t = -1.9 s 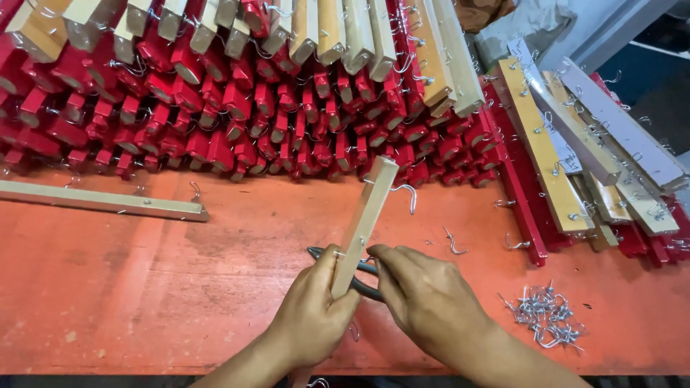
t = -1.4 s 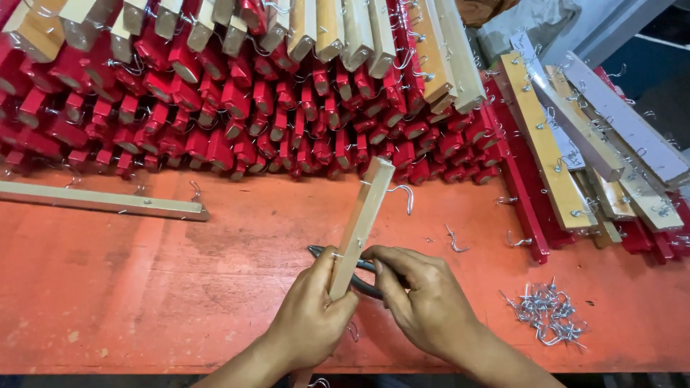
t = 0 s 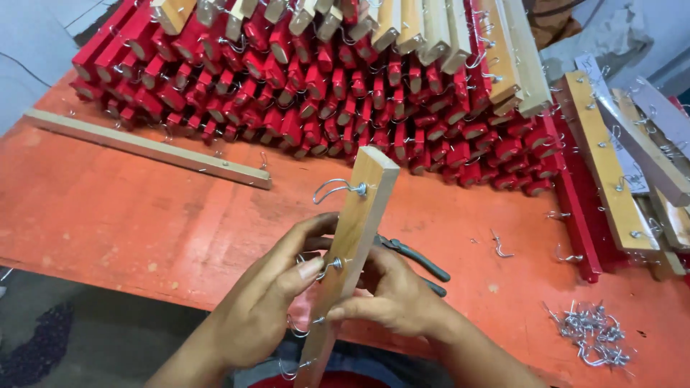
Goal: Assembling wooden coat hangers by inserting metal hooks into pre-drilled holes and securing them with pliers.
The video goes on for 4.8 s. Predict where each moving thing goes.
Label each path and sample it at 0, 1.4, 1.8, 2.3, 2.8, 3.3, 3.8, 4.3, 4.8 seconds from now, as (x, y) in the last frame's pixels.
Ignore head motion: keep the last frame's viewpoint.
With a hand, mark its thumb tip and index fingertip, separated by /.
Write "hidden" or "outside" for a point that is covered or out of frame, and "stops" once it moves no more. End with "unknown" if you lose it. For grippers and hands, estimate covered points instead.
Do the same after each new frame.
light wooden hanger bar with metal hooks: (340, 278) (304, 285) (283, 282) (282, 275) (284, 277) (291, 275) (294, 272) (278, 275) (324, 261)
pliers with dark teal handles: (403, 259) (403, 259) (396, 250) (417, 225) (357, 278) (353, 268) (353, 270) (326, 294) (378, 284)
left hand: (315, 256)/(342, 220) (324, 285)/(307, 270) (304, 284)/(300, 258) (306, 280)/(299, 253) (308, 284)/(300, 258) (313, 285)/(303, 258) (313, 280)/(305, 253) (301, 278)/(291, 251) (356, 258)/(345, 232)
right hand: (326, 311)/(318, 242) (307, 341)/(311, 285) (381, 256)/(393, 246) (408, 229)/(397, 215) (370, 290)/(350, 278) (368, 282)/(350, 278) (367, 280)/(352, 281) (333, 281)/(342, 325) (378, 287)/(358, 296)

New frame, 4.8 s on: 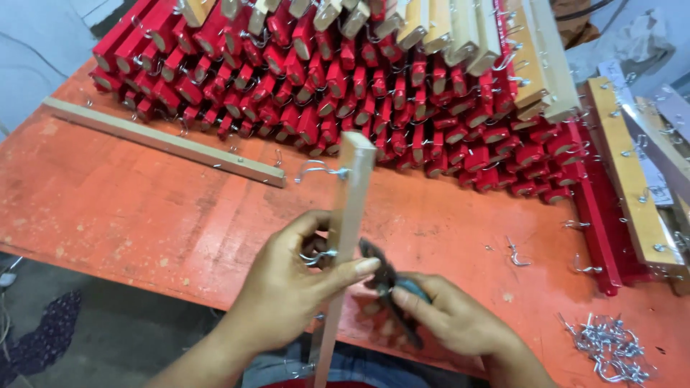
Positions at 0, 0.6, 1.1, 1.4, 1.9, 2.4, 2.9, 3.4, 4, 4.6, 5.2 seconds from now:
light wooden hanger bar with metal hooks: (341, 264) (387, 262) (387, 273) (367, 273) (341, 272) (331, 266) (344, 270) (338, 264) (351, 250) (351, 239) (378, 225)
pliers with dark teal handles: (392, 289) (412, 282) (405, 295) (384, 290) (362, 293) (427, 246) (427, 231) (411, 212) (393, 243) (404, 259) (416, 267)
left hand: (374, 263)/(362, 235) (349, 173)/(366, 190) (370, 161)/(387, 163) (380, 194)/(392, 159) (383, 232)/(368, 187) (362, 227)/(344, 190) (379, 235)/(358, 198) (369, 221)/(351, 184) (376, 199)/(365, 157) (368, 132)/(342, 100) (384, 102)/(394, 67)
right hand: (392, 293)/(370, 300) (374, 314)/(368, 267) (364, 329)/(360, 296) (349, 334)/(341, 281) (331, 341)/(326, 293) (431, 268)/(419, 270) (439, 251)/(421, 250) (415, 210)/(446, 241) (392, 245)/(376, 259) (392, 272)/(403, 235) (378, 355)/(364, 343)

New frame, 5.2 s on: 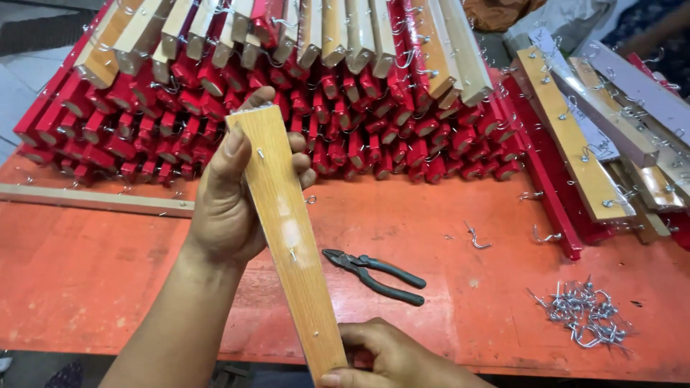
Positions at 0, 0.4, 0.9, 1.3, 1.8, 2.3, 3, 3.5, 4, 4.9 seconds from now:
light wooden hanger bar with metal hooks: (291, 248) (339, 205) (371, 183) (384, 169) (378, 160) (378, 160) (382, 163) (380, 158) stops
left hand: (242, 135)/(270, 93) (327, 172)/(332, 176) (373, 153)/(362, 164) (392, 143)/(373, 149) (381, 144)/(365, 154) (380, 142)/(369, 154) (386, 144)/(373, 155) (383, 140)/(378, 154) stops
right hand: (325, 376)/(318, 364) (337, 327)/(337, 307) (417, 149)/(411, 171) (430, 146)/(442, 174) (417, 140)/(410, 162) (415, 140)/(413, 162) (420, 135)/(415, 160) (420, 143)/(421, 137) (418, 141)/(415, 142) (415, 148)/(421, 139)

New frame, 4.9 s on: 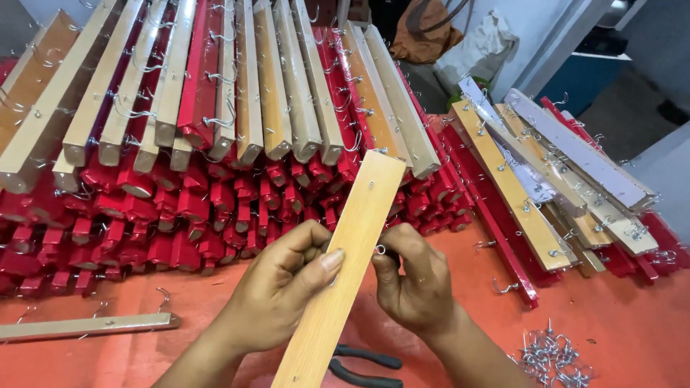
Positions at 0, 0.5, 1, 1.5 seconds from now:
light wooden hanger bar with metal hooks: (340, 272) (343, 274) (344, 271) (324, 255)
left hand: (338, 255)/(335, 266) (344, 258)/(336, 267) (345, 256)/(334, 264) (314, 235)/(315, 236)
right hand: (378, 259)/(382, 245) (381, 242)/(373, 260) (384, 238)/(374, 253) (368, 248)/(348, 276)

